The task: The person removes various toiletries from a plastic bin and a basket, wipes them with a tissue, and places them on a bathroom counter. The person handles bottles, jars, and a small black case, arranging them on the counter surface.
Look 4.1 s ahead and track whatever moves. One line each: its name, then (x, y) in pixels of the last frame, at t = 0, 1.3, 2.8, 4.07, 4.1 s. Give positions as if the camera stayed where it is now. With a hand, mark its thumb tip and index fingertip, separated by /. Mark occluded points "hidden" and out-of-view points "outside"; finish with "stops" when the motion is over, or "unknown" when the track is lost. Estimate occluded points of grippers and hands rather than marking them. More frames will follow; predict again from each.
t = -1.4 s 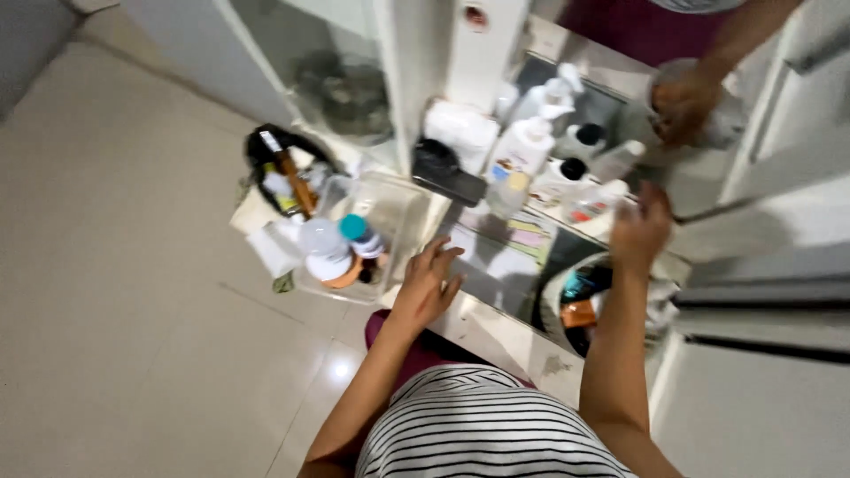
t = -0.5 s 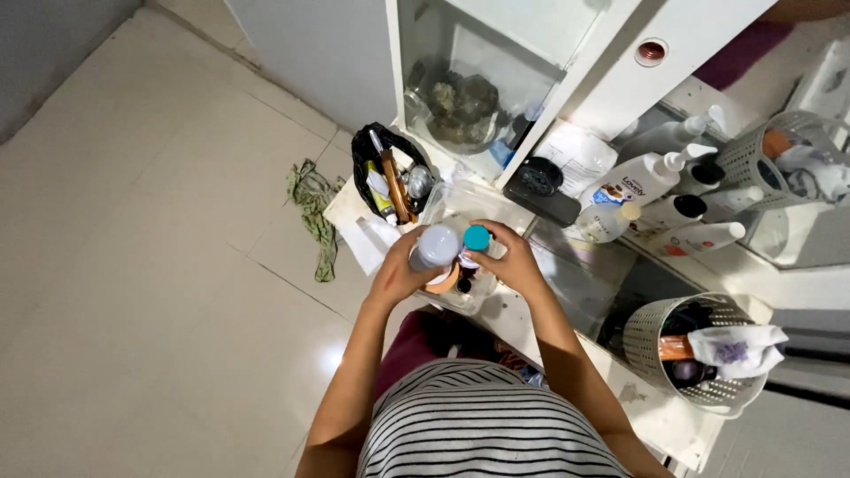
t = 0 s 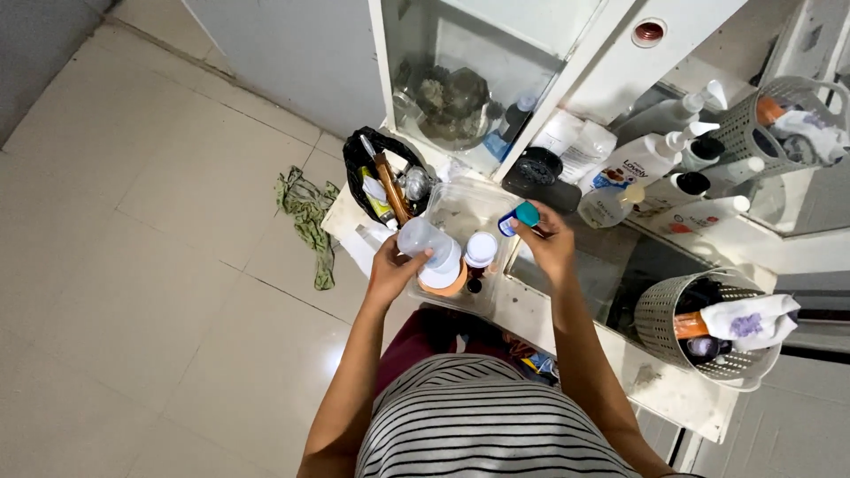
small blue jar with teal lid: (519, 219) hidden (454, 231) stops
translucent plastic bottle: (420, 239) (460, 230) (574, 293) (586, 296) (586, 296)
white bottle with red logo on its cap: (479, 251) (479, 251) (479, 251) (494, 243) (500, 241)
left hand: (433, 251)/(414, 233) (477, 255)/(444, 217) (459, 295)/(430, 238) (447, 294)/(434, 249) (449, 294)/(434, 250)
right hand: (513, 222)/(529, 201) (506, 226)/(510, 212) (567, 310)/(578, 277) (500, 266)/(497, 228) (504, 265)/(504, 227)

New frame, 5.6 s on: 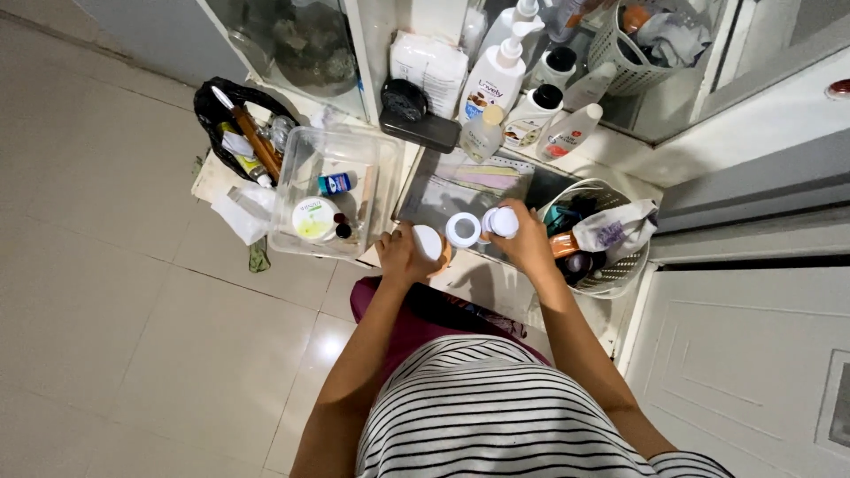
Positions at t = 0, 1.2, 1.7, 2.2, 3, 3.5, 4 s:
round white jar: (425, 243) (420, 208) stops
round orange container: (440, 256) (420, 252) stops
white cream tub with green label: (315, 219) (315, 219) (315, 219) (300, 215) (392, 215) (465, 219) (485, 229)
white and purple wiping cloth: (615, 230) (615, 230) (615, 230) (615, 230) (615, 230) (607, 227) (546, 235)
left hand: (443, 263)/(411, 229) (434, 225)/(401, 194) (307, 244)/(294, 224) (263, 219)/(248, 204) (367, 187)/(393, 210) (441, 181)/(473, 212) (453, 207)/(478, 228)
right hand: (486, 237)/(497, 205) (475, 273)/(481, 249) (315, 218)/(306, 200) (308, 235)/(283, 196) (414, 182)/(417, 166) (586, 222)/(658, 207) (551, 234)/(569, 223)

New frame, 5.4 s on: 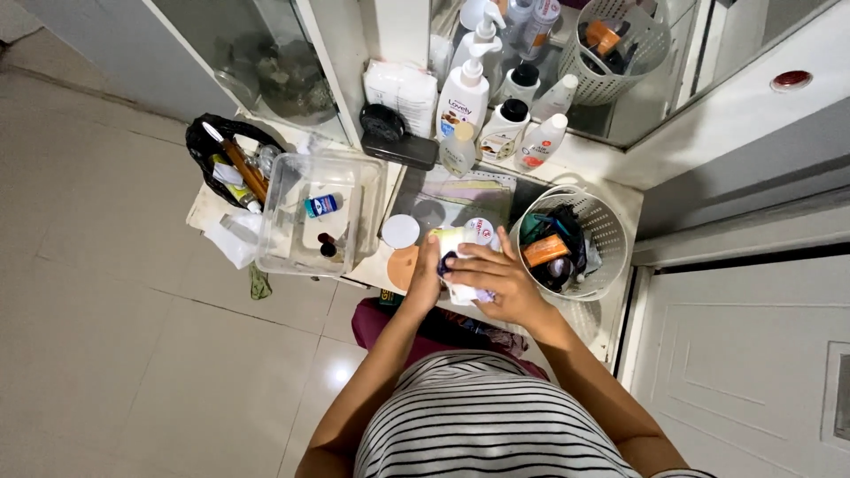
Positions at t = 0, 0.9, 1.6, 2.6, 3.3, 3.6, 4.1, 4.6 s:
white cream tub with green label: (449, 252) (446, 260) (464, 262) (451, 255) (447, 256) (453, 249) (431, 240) (449, 256)
white and purple wiping cloth: (467, 276) (480, 268) (498, 233) (498, 246) (492, 266) (503, 249) (473, 269) (484, 243)
left hand: (438, 231)/(446, 224) (436, 235)/(433, 228) (431, 243)/(452, 256) (471, 292)/(431, 235) (458, 290)/(426, 243) (468, 280)/(432, 226) (421, 241)/(434, 238) (461, 290)/(427, 230)
right hand: (461, 289)/(447, 279) (478, 279)/(463, 263) (478, 224)/(480, 215) (491, 234)/(486, 221) (476, 237)/(463, 233) (487, 238)/(483, 219) (468, 257)/(470, 231) (473, 245)/(460, 224)

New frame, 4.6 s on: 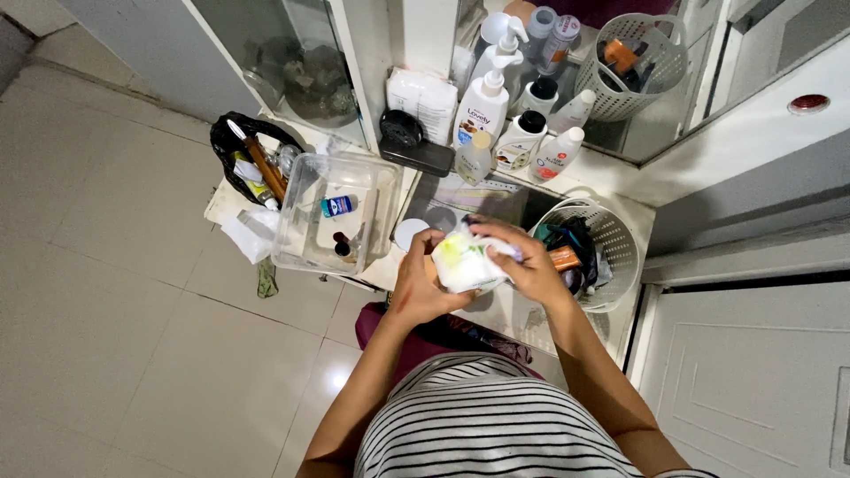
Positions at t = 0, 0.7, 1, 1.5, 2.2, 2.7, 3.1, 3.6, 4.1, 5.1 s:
white cream tub with green label: (462, 260) (464, 250) (459, 257) (454, 255) (439, 234) (446, 233) (428, 218) (421, 220) (416, 219) (472, 242)
white and purple wiping cloth: (497, 250) (501, 246) (499, 246) (499, 259) (484, 273) (489, 257) (458, 267) (464, 240) (443, 242) (583, 248)
left hand: (473, 294)/(441, 234) (456, 257)/(445, 239) (452, 250)/(454, 257) (456, 279)/(448, 236) (405, 222)/(453, 240) (438, 227)/(451, 242) (429, 212)/(444, 225) (415, 224)/(411, 215) (398, 226)/(400, 222) (454, 235)/(454, 240)
right hand: (487, 250)/(474, 230) (467, 285)/(490, 220) (482, 273)/(483, 223) (480, 283)/(486, 233) (489, 281)/(474, 252) (470, 258)/(494, 217) (444, 269)/(462, 233) (441, 227)/(461, 200) (426, 247)/(412, 224) (568, 240)/(584, 224)

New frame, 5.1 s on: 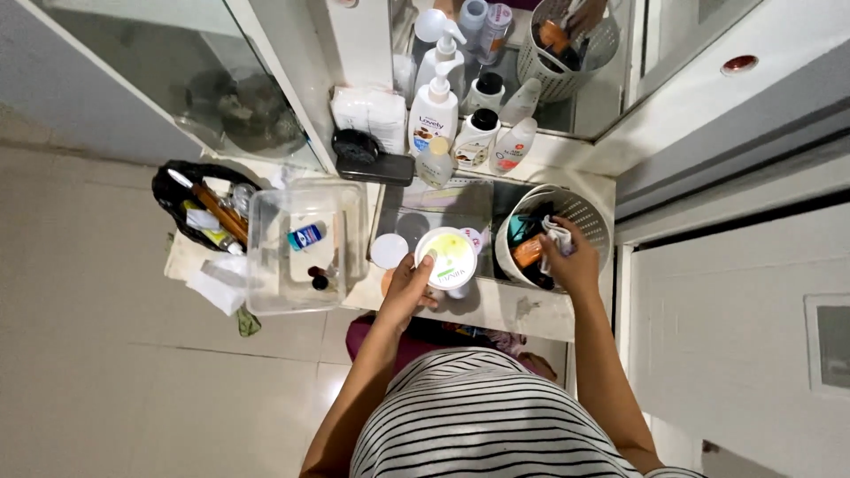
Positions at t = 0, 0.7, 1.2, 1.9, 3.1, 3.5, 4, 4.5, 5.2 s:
round white jar: (389, 251) (389, 251) (389, 251) (389, 251) (389, 251) (389, 251) (389, 251) (389, 251) (372, 233)
white cream tub with green label: (446, 258) (460, 267) (465, 231) (461, 195) (458, 178) (453, 180) (452, 179) (460, 183) (460, 183)
left hand: (426, 255)/(429, 257) (449, 262)/(439, 260) (388, 255)/(385, 245) (374, 224)/(372, 217) (434, 172)/(416, 146) (416, 184)/(391, 158) (386, 239)/(365, 214) (325, 268)/(314, 244) (369, 289)/(371, 283)
right hand: (539, 238)/(551, 220) (470, 316)/(469, 246) (464, 254)/(484, 200) (444, 215)/(470, 169) (453, 193)/(465, 148) (449, 196)/(459, 152) (451, 204)/(463, 154) (405, 231)/(399, 211) (358, 252)/(371, 209)

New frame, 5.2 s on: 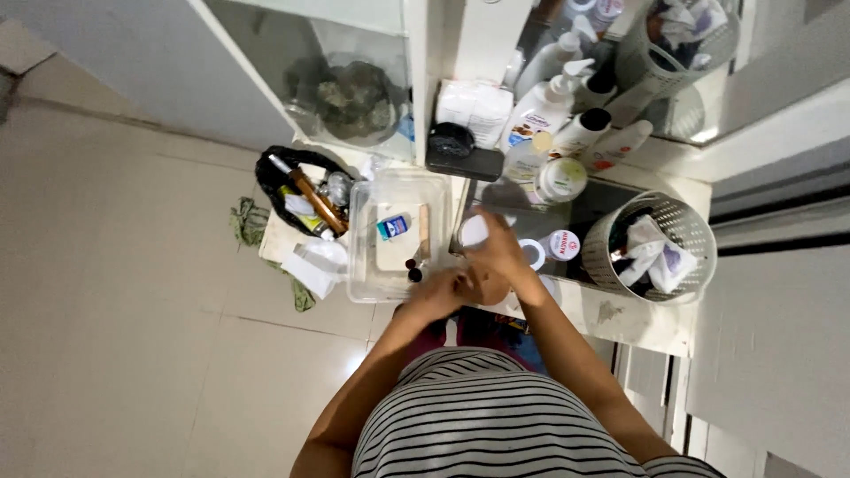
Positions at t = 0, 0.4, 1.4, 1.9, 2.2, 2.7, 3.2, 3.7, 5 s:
round white jar: (473, 232) (538, 237) (643, 220) (652, 226) (621, 226) (546, 241) (566, 248) (565, 246) (491, 242)
round orange container: (483, 283) (476, 283) (544, 180) (561, 172) (571, 173) stops
white and purple wiping cloth: (657, 255) (657, 255) (657, 255) (657, 255) (657, 255) (645, 238) (668, 237) (618, 256) (559, 256)
left hand: (477, 292)/(478, 286) (480, 293)/(469, 265) (537, 183)/(520, 176) (553, 175)/(530, 167) (617, 220)/(591, 217) (552, 249)/(533, 243) (565, 258)/(548, 241) (566, 265)/(544, 239) (474, 241)/(472, 232)
right hand: (460, 252)/(474, 208) (531, 232)/(539, 220) (668, 221)/(656, 207) (680, 226)/(670, 214) (645, 224)/(636, 209) (625, 252)/(667, 209) (663, 244)/(675, 218) (608, 251)/(613, 229) (537, 233)/(543, 221)

